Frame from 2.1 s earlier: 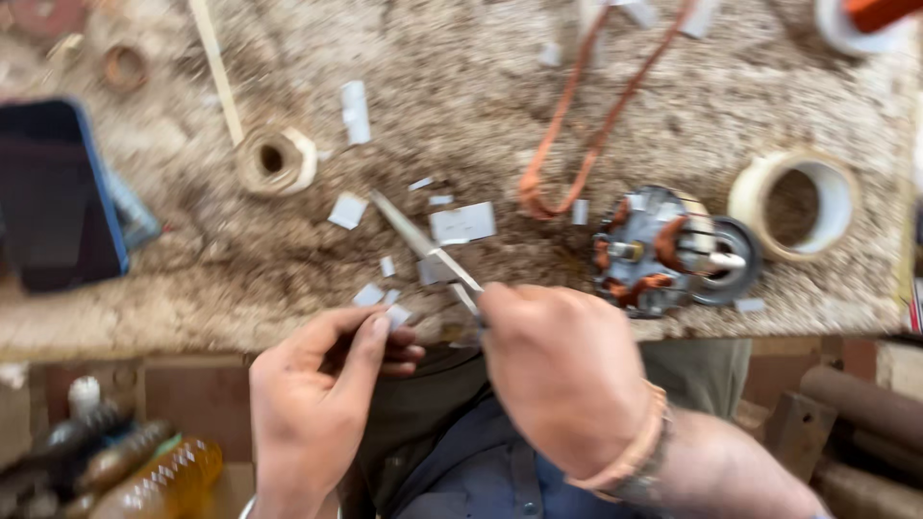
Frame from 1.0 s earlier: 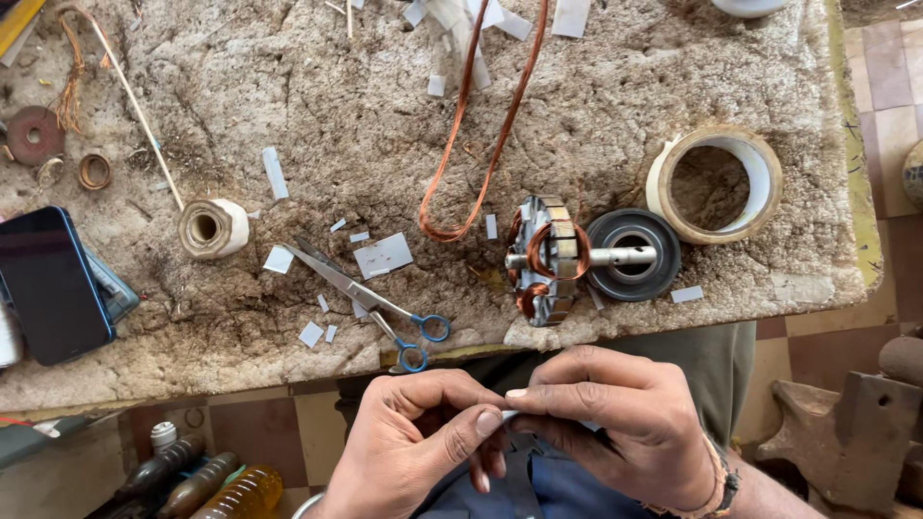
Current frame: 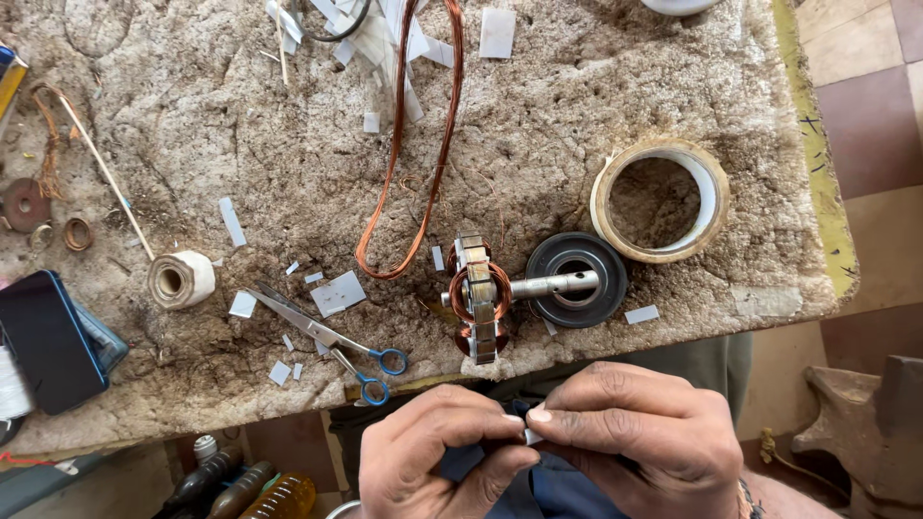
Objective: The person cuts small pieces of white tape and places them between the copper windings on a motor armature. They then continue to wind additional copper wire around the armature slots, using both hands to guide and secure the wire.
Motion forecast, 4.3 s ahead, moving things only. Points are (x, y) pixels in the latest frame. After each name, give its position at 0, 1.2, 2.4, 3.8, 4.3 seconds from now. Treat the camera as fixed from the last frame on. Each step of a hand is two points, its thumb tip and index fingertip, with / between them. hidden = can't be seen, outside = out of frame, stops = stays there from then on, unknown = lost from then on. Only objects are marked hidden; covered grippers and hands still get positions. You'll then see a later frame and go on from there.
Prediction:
small white insulation piece: (531, 434) (508, 312) (504, 299) stops
left hand: (535, 456)/(506, 421) (495, 353)/(470, 324) (497, 367)/(472, 333) (497, 349)/(468, 319) (498, 348)/(471, 317)
right hand: (540, 450)/(540, 416) (532, 327)/(518, 290) (549, 328)/(517, 295) (535, 314)/(525, 285) (544, 322)/(522, 276)

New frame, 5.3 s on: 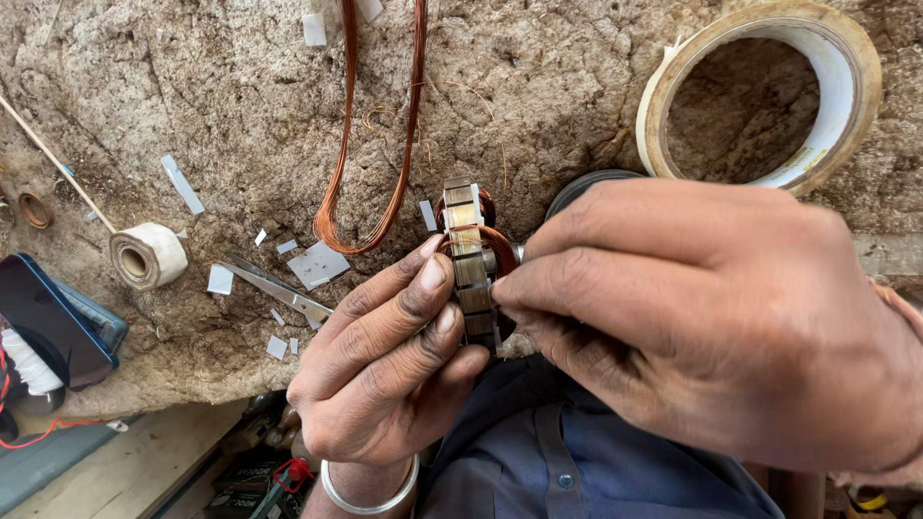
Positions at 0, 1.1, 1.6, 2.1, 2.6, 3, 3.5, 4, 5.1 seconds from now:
motor armature with copper windings and shaft: (470, 265) (474, 263) (471, 264) (476, 265) (481, 266) (492, 265) (489, 265) (487, 265) (469, 270)
left hand: (491, 335)/(449, 297) (487, 339)/(451, 300) (480, 344)/(449, 299) (486, 346)/(452, 301) (497, 359)/(453, 319) (501, 369)/(454, 331) (493, 365)/(448, 327) (493, 367)/(446, 333) (414, 396)/(345, 357)
right hand: (533, 324)/(517, 287) (523, 322)/(505, 287) (542, 313)/(517, 284) (531, 308)/(503, 285) (549, 322)/(507, 292) (574, 337)/(510, 288) (545, 339)/(504, 285) (553, 315)/(531, 288) (550, 307)/(531, 285)

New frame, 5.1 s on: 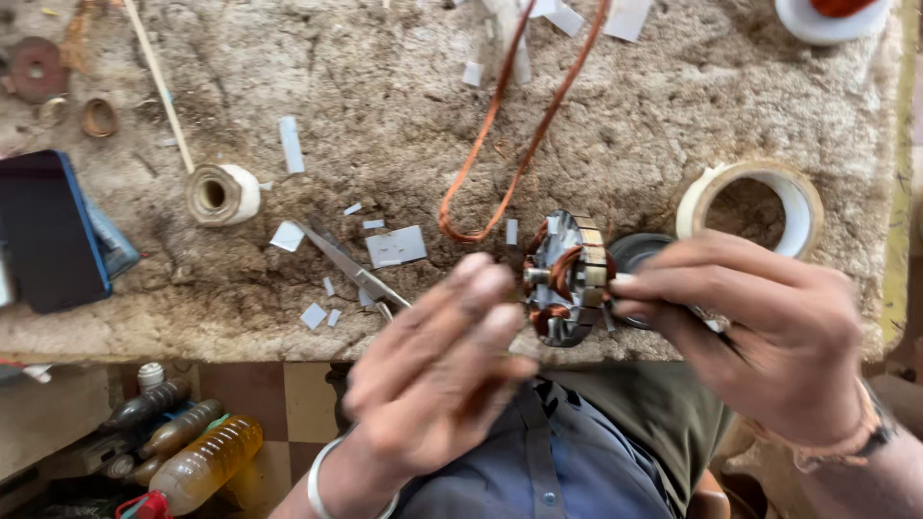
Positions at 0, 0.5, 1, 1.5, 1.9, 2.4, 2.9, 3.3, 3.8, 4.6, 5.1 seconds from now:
motor armature with copper windings and shaft: (573, 278) (573, 278) (573, 278) (573, 278) (573, 278) (568, 281) (566, 296) (565, 296) (571, 309) (554, 316) (550, 317)
small white insulation piece: (313, 316) (308, 311) (428, 364) (579, 431) (606, 459) (631, 283) (601, 315) (603, 319) (606, 328) (648, 318) (595, 306)
left hand: (532, 353)/(506, 304) (307, 319)/(285, 305) (486, 442)/(489, 376) (563, 451)/(547, 398) (610, 485)/(612, 463) (570, 273)/(578, 235) (581, 295)/(568, 282) (586, 282)/(568, 271) (592, 307)/(565, 293) (557, 307)/(550, 295) (561, 308)/(545, 300)
right hand: (634, 310)/(635, 288) (638, 366)/(646, 352) (554, 512)/(516, 457) (605, 459)/(626, 431) (622, 472)/(646, 453) (667, 305)/(696, 286) (610, 315)/(636, 284) (609, 309)/(630, 272) (611, 327)/(620, 295) (663, 312)/(680, 283) (623, 300)/(643, 268)

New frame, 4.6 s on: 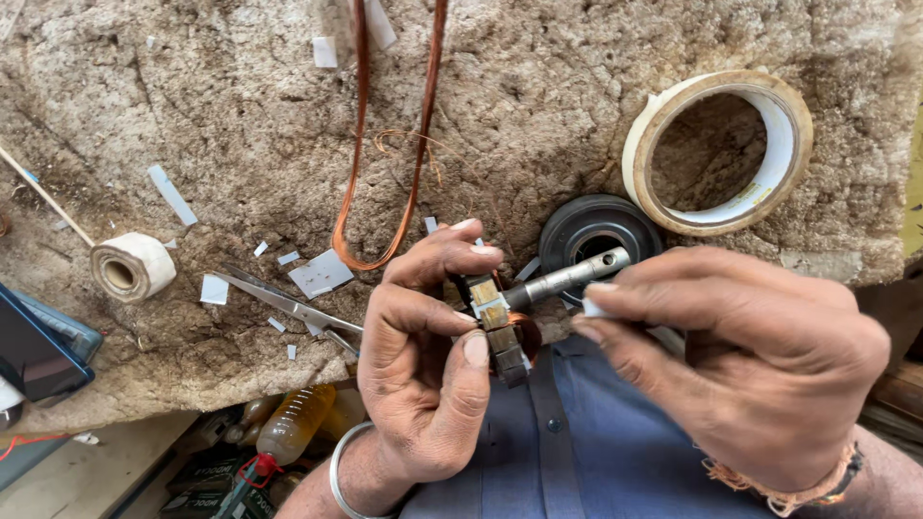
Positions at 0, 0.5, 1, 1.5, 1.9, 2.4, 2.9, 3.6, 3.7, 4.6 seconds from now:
motor armature with copper windings and shaft: (496, 317) (491, 319) (490, 319) (489, 321) (489, 321) (494, 324) (494, 324) (493, 336) stops
small white insulation piece: (594, 307) (526, 318) (526, 318) (526, 319) (519, 324) (516, 327) (518, 332) (521, 339) (522, 339) (512, 328)
left hand: (473, 339)/(462, 326) (476, 340)/(457, 333) (474, 336)/(459, 329) (475, 338)/(458, 328) (478, 342)/(459, 329) (491, 360)/(466, 335) (491, 352)/(472, 332) (497, 372)/(477, 346) (497, 374)/(477, 347) (495, 384)/(480, 353)
right hand: (598, 315)/(610, 281) (538, 326)/(548, 292) (525, 320)/(545, 289) (524, 328)/(542, 286) (530, 340)/(540, 302) (526, 339)/(531, 308) (535, 345)/(531, 306) (538, 349)/(539, 313) (540, 351)/(541, 314) (549, 363)/(540, 331)

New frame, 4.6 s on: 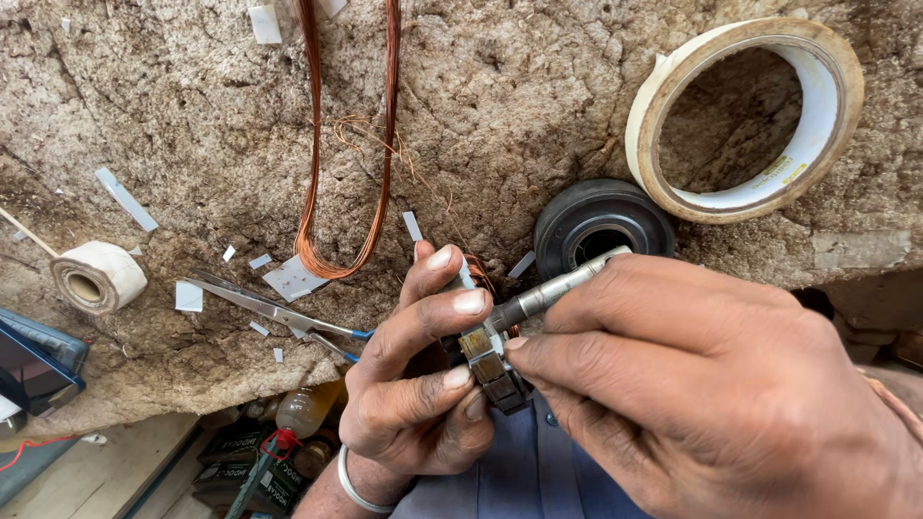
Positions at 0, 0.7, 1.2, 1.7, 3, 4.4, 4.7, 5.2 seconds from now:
left hand: (485, 400)/(465, 371) (478, 392)/(461, 362) (472, 384)/(455, 358) (488, 376)/(445, 352) (476, 385)/(466, 382) (475, 369)/(458, 374) (465, 370)/(452, 377) (455, 374)/(447, 379)

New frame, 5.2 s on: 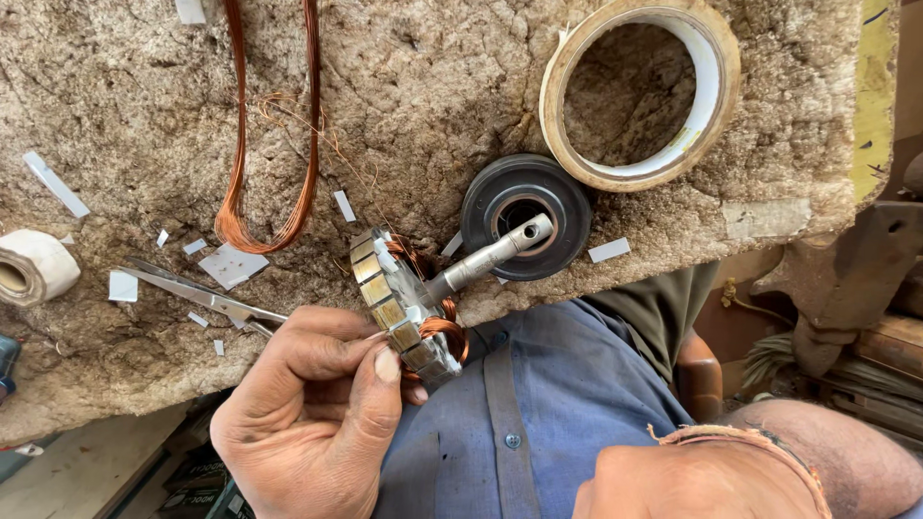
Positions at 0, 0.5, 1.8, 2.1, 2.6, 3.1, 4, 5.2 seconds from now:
left hand: (385, 348)/(375, 353) (384, 354)/(371, 364) (400, 360)/(382, 360) (400, 359)/(381, 359) (403, 362)/(385, 362) (400, 364)/(382, 364) (405, 365)/(387, 359) (421, 361)/(380, 346)

